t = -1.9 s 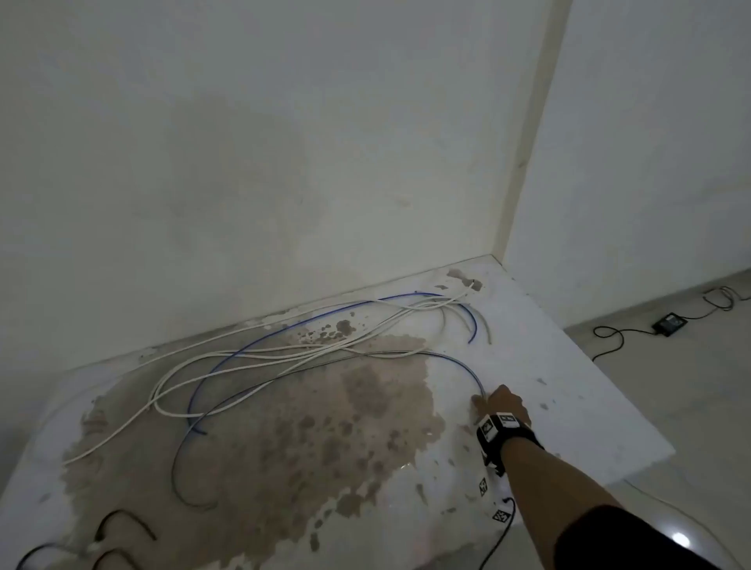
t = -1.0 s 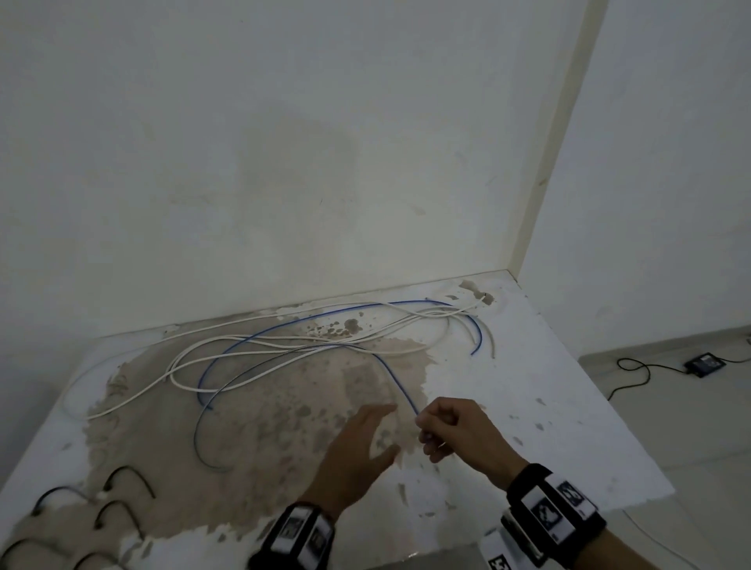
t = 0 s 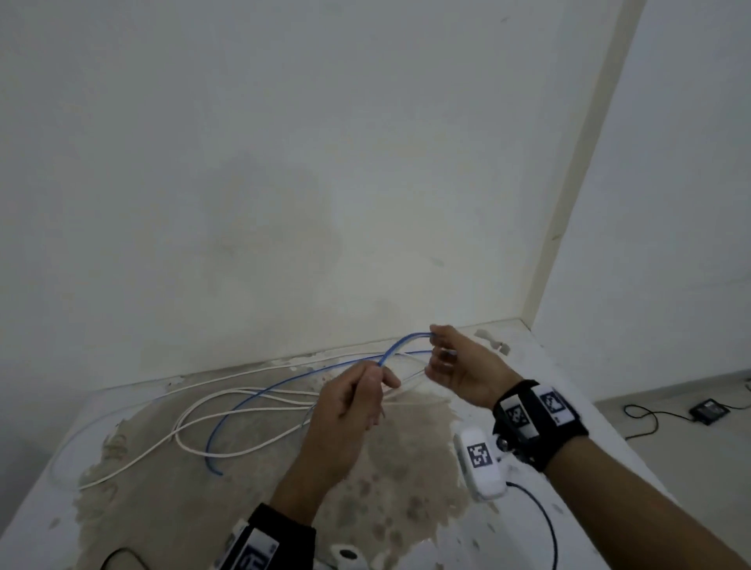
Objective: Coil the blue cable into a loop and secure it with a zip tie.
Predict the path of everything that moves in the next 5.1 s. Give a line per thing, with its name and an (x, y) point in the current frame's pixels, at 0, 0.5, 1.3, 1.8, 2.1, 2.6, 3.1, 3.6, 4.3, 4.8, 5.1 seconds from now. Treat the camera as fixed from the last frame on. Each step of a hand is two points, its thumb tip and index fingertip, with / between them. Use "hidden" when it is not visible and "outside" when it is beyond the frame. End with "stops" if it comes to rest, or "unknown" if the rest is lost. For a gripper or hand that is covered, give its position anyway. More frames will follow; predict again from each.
blue cable: (385, 356) (353, 330) (390, 309) (392, 302) (376, 290) (323, 339) (387, 365) (397, 386) (374, 334) (387, 358) (406, 381)
left hand: (381, 376)/(400, 395) (329, 282)/(351, 296) (348, 313)/(363, 318) (374, 296)/(390, 291) (353, 261)/(369, 265) (294, 261)/(300, 275) (353, 304)/(356, 320) (367, 339)/(370, 356) (360, 311)/(377, 317) (362, 325)/(371, 328) (380, 351)/(381, 359)
right hand: (434, 325)/(440, 338) (394, 335)/(378, 318) (434, 326)/(432, 329) (389, 323)/(385, 327) (358, 354)/(347, 358) (450, 380)/(453, 391) (475, 322)/(471, 319) (459, 323)/(450, 320) (372, 371)/(377, 370) (406, 423)/(404, 433) (448, 373)/(449, 343)

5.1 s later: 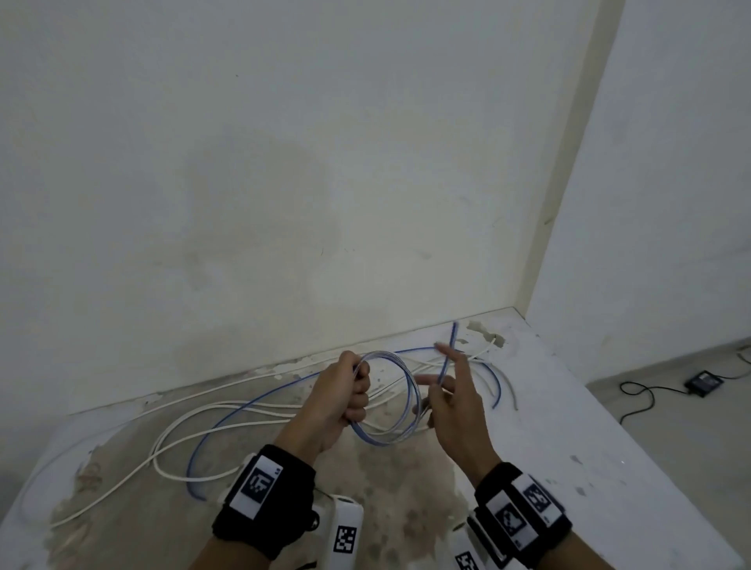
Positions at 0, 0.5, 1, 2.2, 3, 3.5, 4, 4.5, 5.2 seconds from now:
blue cable: (390, 397) (387, 405) (396, 409) (388, 501) (385, 462) (394, 455) (367, 429) (385, 420) (393, 436)
black zip tie: hidden hidden hidden outside (329, 505) (354, 461) (369, 419) (378, 425) (384, 406)
left hand: (360, 366)/(360, 376) (362, 361)/(372, 375) (377, 347)/(370, 376) outside (311, 486)/(318, 507) (343, 455)/(347, 478) (360, 431)/(363, 455) (364, 422)/(373, 430) (374, 404)/(381, 443)
right hand: (437, 383)/(436, 350) (416, 365)/(396, 348) (413, 358)/(394, 374) (386, 448)/(403, 464) (389, 416)/(393, 442) (393, 411)/(398, 439) (373, 442)/(380, 469) (395, 408)/(381, 403) (396, 393)/(388, 378)

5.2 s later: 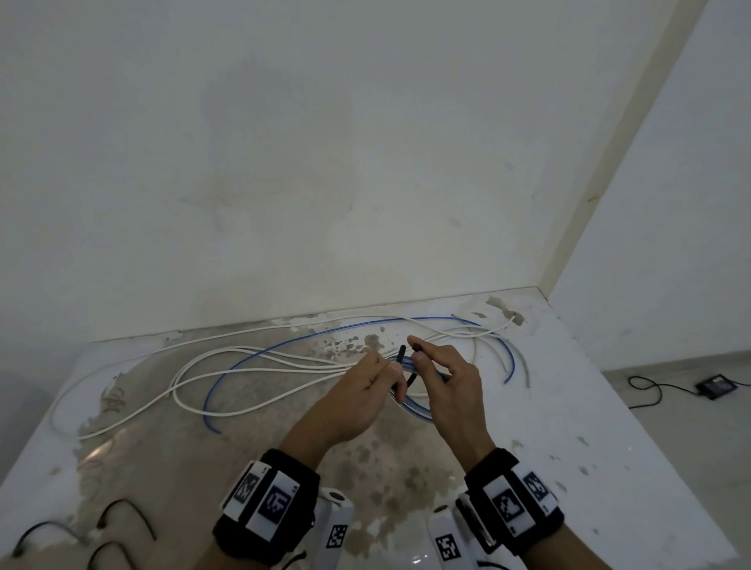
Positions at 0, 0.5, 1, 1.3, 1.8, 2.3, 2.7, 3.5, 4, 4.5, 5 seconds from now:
blue cable: (413, 394) (407, 388) (408, 392) (410, 401) (411, 402) (410, 397) (401, 390) (386, 383) (385, 400) (376, 404) (373, 409)
black zip tie: (406, 364) (405, 359) (404, 362) (405, 348) (404, 356) (414, 350) (404, 349) (387, 348) (389, 366) (392, 372) (394, 375)
left hand: (397, 361)/(401, 399) (397, 360)/(392, 398) (396, 348)/(391, 381) (397, 352)/(405, 377) (402, 350)/(411, 353) (403, 353)/(403, 352) (384, 349)/(414, 363) (366, 339)/(374, 356) (374, 349)/(382, 379) (378, 344)/(380, 372) (380, 357)/(377, 371)
right hand: (419, 354)/(412, 338) (412, 354)/(401, 337) (410, 349)/(394, 360) (409, 352)/(400, 348) (416, 347)/(407, 350) (433, 337)/(425, 342) (428, 340)/(421, 347) (408, 360)/(407, 378) (403, 366)/(400, 385) (412, 379)/(411, 396) (419, 380)/(418, 400)

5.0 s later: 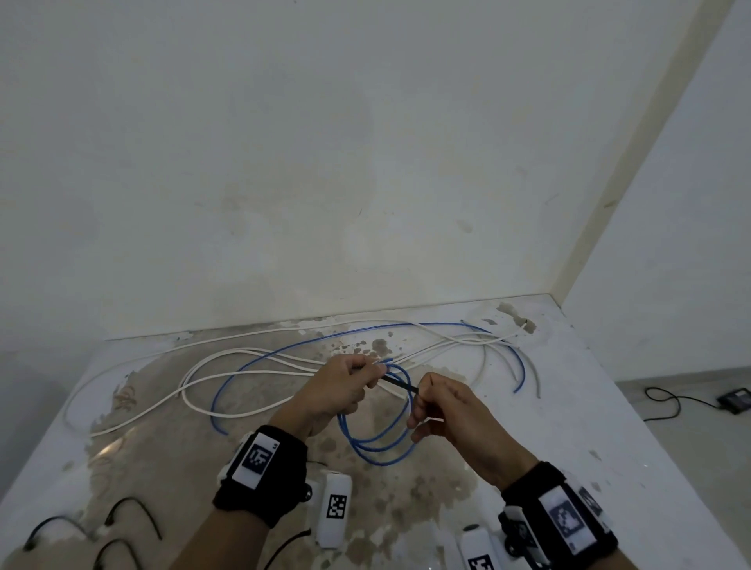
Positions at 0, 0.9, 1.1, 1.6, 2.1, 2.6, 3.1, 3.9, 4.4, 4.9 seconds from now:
blue cable: (378, 417) (393, 416) (398, 416) (383, 358) (401, 393) (403, 390) (402, 380) (402, 379) (413, 373) (394, 395)
black zip tie: (399, 383) (404, 385) (412, 386) (377, 337) (401, 390) (403, 385) (403, 373) (400, 374) (416, 359) (407, 376)
left hand: (386, 364)/(382, 379) (387, 351)/(396, 369) (387, 355)/(393, 372) (342, 328)/(363, 331) (372, 353)/(392, 364) (383, 344)/(398, 360) (372, 342)/(396, 352) (370, 335)/(379, 349) (383, 327)/(385, 335) (386, 332)/(382, 346)
right hand: (424, 389)/(423, 410) (422, 383)/(409, 386) (432, 375)/(416, 376) (416, 395)/(407, 395) (439, 363)/(428, 338) (438, 353)/(424, 342) (446, 355)/(429, 344) (447, 356)/(429, 349) (457, 366)/(437, 356) (427, 357)/(417, 362)

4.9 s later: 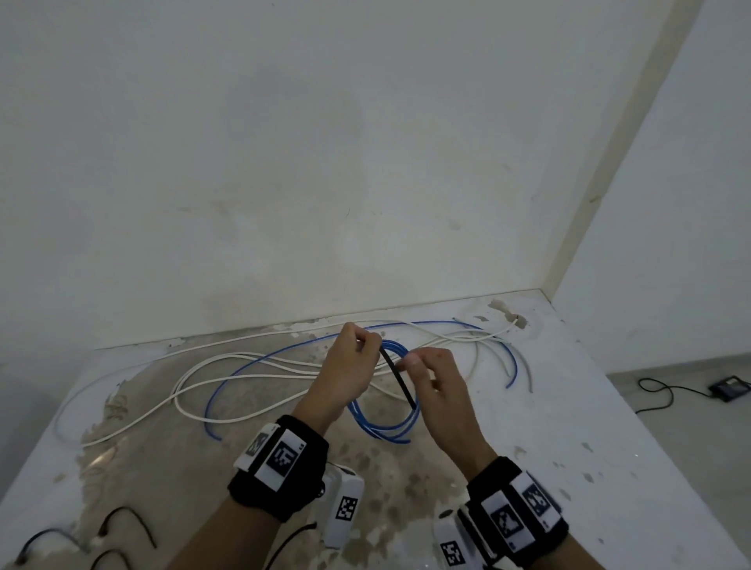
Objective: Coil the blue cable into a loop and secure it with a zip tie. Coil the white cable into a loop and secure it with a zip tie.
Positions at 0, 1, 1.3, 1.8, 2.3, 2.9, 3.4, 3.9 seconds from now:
blue cable: (384, 394) (372, 382) (379, 383) (381, 454) (459, 565) (480, 545) (474, 520) (474, 520)
black zip tie: (397, 375) (393, 371) (404, 383) (402, 470) (469, 543) (483, 526) (478, 514) (478, 514)
white cable: (284, 375) (284, 375) (284, 375) (284, 375) (284, 375) (284, 375) (284, 375) (425, 329)
left hand: (375, 331)/(371, 345) (386, 343)/(392, 336) (395, 353)/(399, 345) (405, 409)/(401, 411) (426, 521)/(432, 513) (443, 522)/(441, 517) (448, 402)/(452, 404) (464, 365)/(467, 354)
right hand: (416, 355)/(406, 361) (408, 383)/(411, 405) (421, 395)/(424, 416) (422, 441)/(424, 458) (480, 504)/(466, 510) (495, 507)/(487, 492) (485, 523)/(483, 497) (479, 510)/(483, 497)

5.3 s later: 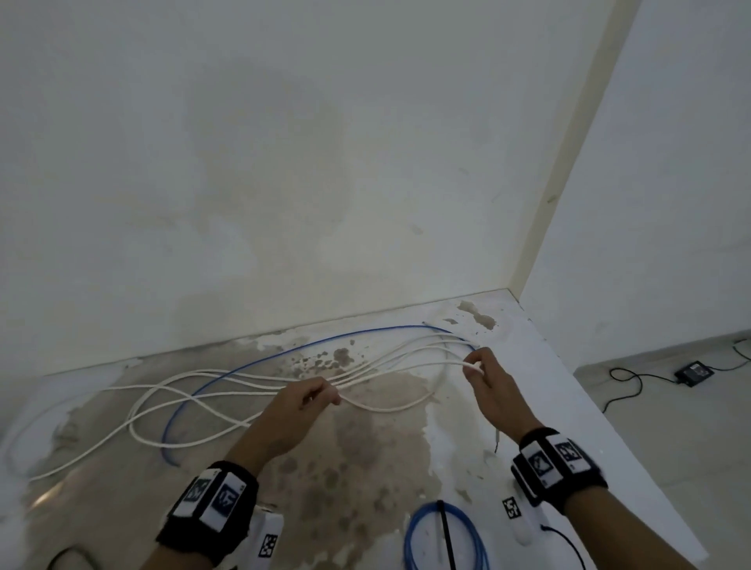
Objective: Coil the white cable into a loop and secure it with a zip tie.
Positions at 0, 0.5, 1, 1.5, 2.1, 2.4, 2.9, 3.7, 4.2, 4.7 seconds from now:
white cable: (323, 385) (367, 358) (333, 361) (218, 382) (240, 365) (218, 347) (215, 371) (223, 357) (224, 348) (181, 390)
left hand: (337, 388)/(340, 407) (343, 355)/(363, 353) (333, 326)/(349, 335) (213, 313)/(227, 324) (220, 320)/(236, 337) (228, 294)/(250, 297) (206, 301)/(228, 314) (197, 324)/(177, 321) (193, 292)/(211, 307) (151, 294)/(186, 292)
right hand: (469, 367)/(467, 374) (406, 368)/(400, 367) (342, 390)/(318, 391) (339, 428)/(347, 449) (329, 235)/(332, 254) (238, 331)/(241, 341) (344, 336)/(341, 308) (276, 333)/(292, 357) (295, 310)/(296, 296) (299, 402)/(283, 406)

